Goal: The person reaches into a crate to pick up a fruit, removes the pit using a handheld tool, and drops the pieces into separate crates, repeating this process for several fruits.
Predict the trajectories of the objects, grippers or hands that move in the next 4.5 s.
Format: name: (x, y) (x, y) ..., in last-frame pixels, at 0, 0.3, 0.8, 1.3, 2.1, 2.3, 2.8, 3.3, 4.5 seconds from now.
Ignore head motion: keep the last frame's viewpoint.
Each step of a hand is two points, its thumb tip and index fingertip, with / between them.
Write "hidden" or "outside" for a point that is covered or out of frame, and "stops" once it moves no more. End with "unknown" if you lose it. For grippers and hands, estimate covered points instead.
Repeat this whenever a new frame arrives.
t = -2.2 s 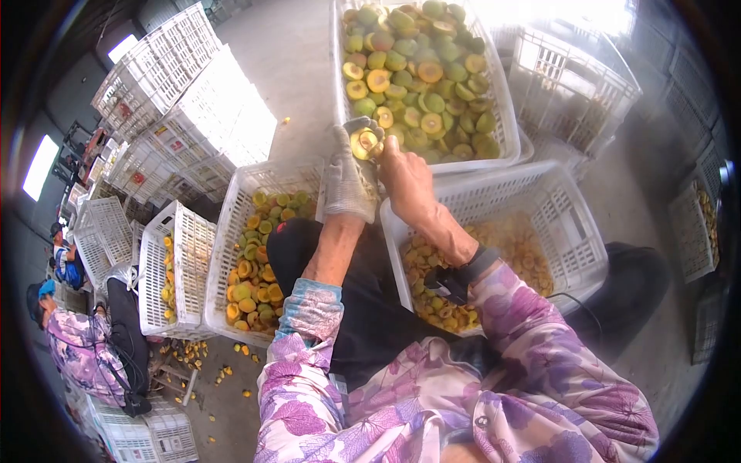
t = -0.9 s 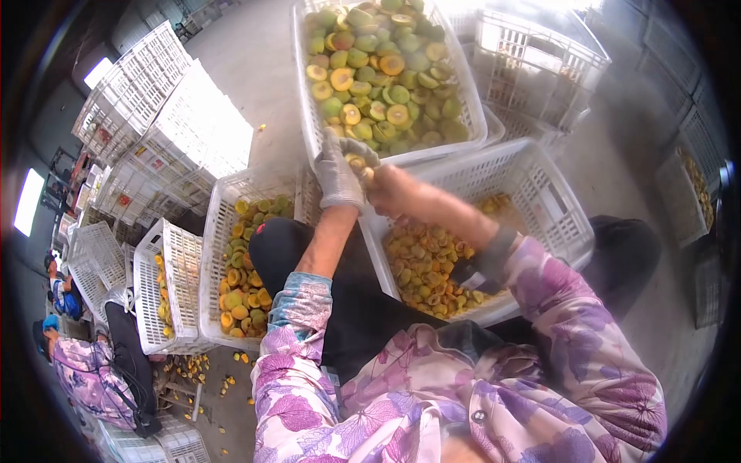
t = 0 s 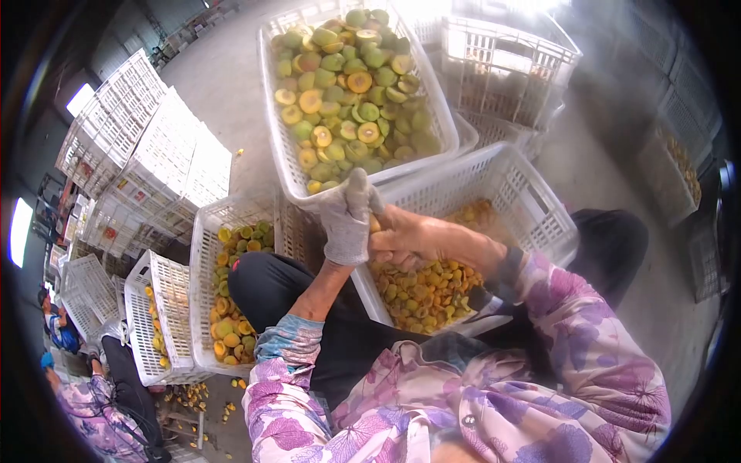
handheld pitting tool: (374, 223) (388, 226) (409, 146) (376, 157) (322, 176) (314, 178) (317, 184) (331, 180) (369, 214)
yellow-green peach half: (352, 200) (361, 203) (212, 260) hidden hidden hidden hidden hidden hidden
yellow-green peach half: hidden hidden hidden hidden (295, 175) (294, 177) (300, 180) (310, 175) (348, 203)
left hand: (356, 173)/(370, 201) (334, 165)/(359, 190) (210, 179)/(193, 178) (285, 159)/(292, 152) (274, 160)/(294, 150) (266, 167)/(291, 154) (268, 164)/(298, 159) (297, 159)/(307, 149) (316, 153)/(344, 187)
right hand: (378, 247)/(376, 245) (390, 249)/(387, 236) (413, 147)/(417, 155) (358, 138)/(360, 131) (336, 185)/(336, 180) (331, 192)/(331, 182) (327, 198)/(331, 193) (335, 194)/(340, 181) (384, 241)/(392, 243)

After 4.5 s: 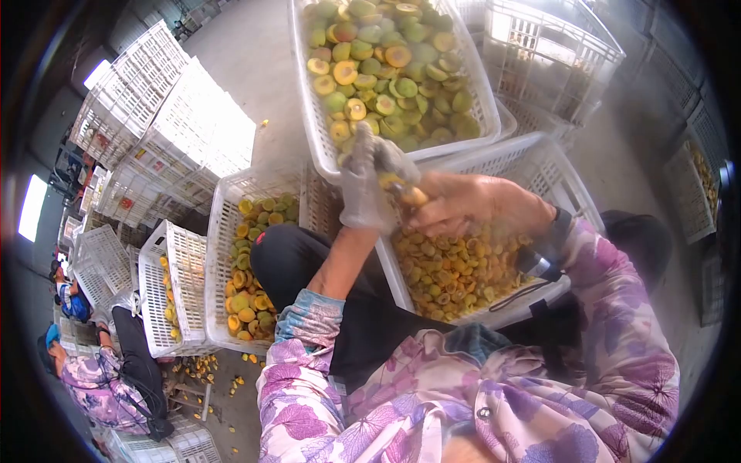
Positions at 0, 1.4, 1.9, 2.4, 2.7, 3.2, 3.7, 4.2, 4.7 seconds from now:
handheld pitting tool: (411, 196) (339, 109) (369, 158) (384, 154) (387, 153) (378, 177) (384, 194) hidden hidden
yellow-green peach half: (355, 110) (348, 147) (338, 147) (361, 148) (370, 147) (365, 170) (373, 177) (278, 174) hidden
left hand: (358, 125)/(387, 165) (315, 151)/(315, 136) (314, 131)/(339, 127) (332, 127)/(358, 119) (346, 128)/(368, 121) (331, 135)/(364, 148) (340, 131)/(375, 164) (256, 147)/(265, 143) (292, 148)/(288, 141)
right hand: (426, 226)/(433, 229) (350, 142)/(350, 130) (368, 201)/(363, 188) (391, 174)/(399, 160) (394, 170)/(401, 162) (381, 195)/(383, 181) (385, 223)/(383, 217) (487, 242)/(472, 230) (364, 130)/(362, 126)

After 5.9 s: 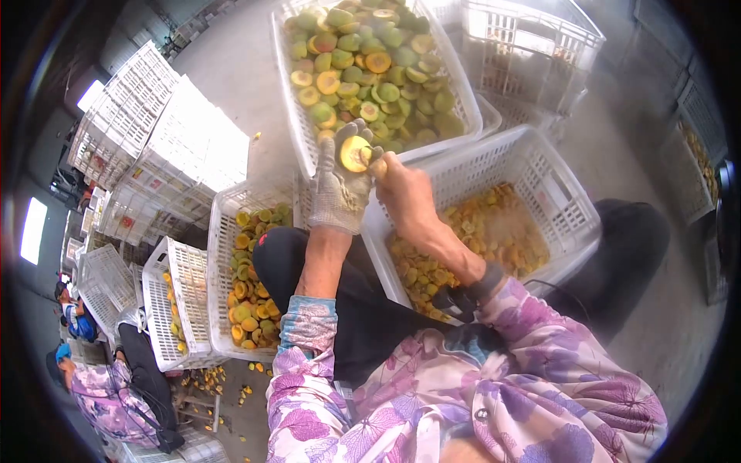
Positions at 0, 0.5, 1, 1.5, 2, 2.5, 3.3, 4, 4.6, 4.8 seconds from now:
handheld pitting tool: (375, 166) (379, 168) (380, 186) (380, 221) (395, 134) (332, 122) (325, 164) (334, 188) hidden hidden
yellow-green peach half: (355, 154) (366, 159) (369, 173) (375, 197) (205, 242) hidden hidden hidden hidden hidden
yellow-green peach half: hidden hidden hidden hidden hidden hidden (308, 165) (316, 178) (328, 186) hidden
left hand: (325, 135)/(351, 124) (349, 136)/(372, 134) (342, 132)/(377, 157) (358, 145)/(380, 177) (218, 169)/(202, 169) (279, 163)/(298, 157) (273, 152)/(300, 138) (282, 153)/(315, 161) (294, 159)/(317, 161) (222, 170)/(206, 176)
right hand: (382, 185)/(387, 179) (376, 184)/(384, 178) (386, 201)/(388, 192) (384, 232)/(388, 225) (395, 139)/(402, 144) (334, 129)/(347, 129) (342, 178)/(341, 164) (341, 209)/(350, 215) (443, 233)/(439, 228) (474, 224)/(458, 221)

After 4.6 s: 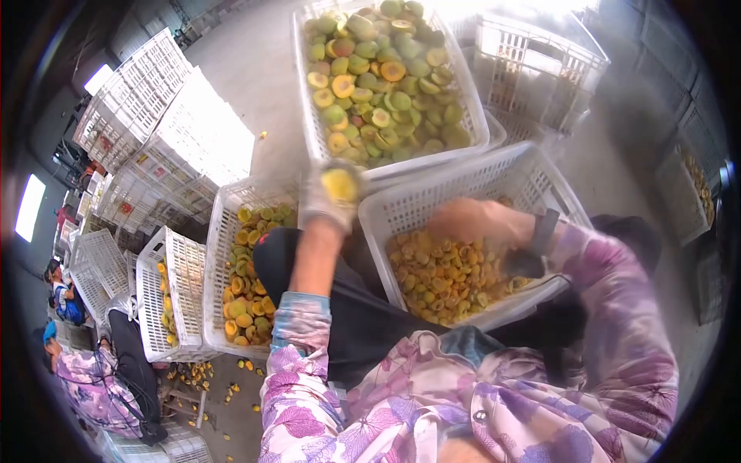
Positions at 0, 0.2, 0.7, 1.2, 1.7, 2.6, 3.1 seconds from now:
handheld pitting tool: hidden hidden hidden (354, 135) (369, 168) (384, 170) (379, 185)
yellow-green peach half: (333, 115) (333, 115) (330, 115) (330, 160) (348, 151) (372, 162) (370, 167)
left hand: (309, 156)/(331, 160) (236, 160)/(218, 165) (285, 158)/(293, 154) (345, 149)/(353, 142) (325, 143)/(348, 140) (342, 138)/(376, 145) (341, 135)/(376, 152)
right hand: (447, 238)/(443, 234) (477, 231)/(462, 227) (328, 135)/(334, 131) (353, 149)/(349, 145) (377, 190)/(363, 198) (388, 193)/(393, 177) (380, 201)/(382, 195)

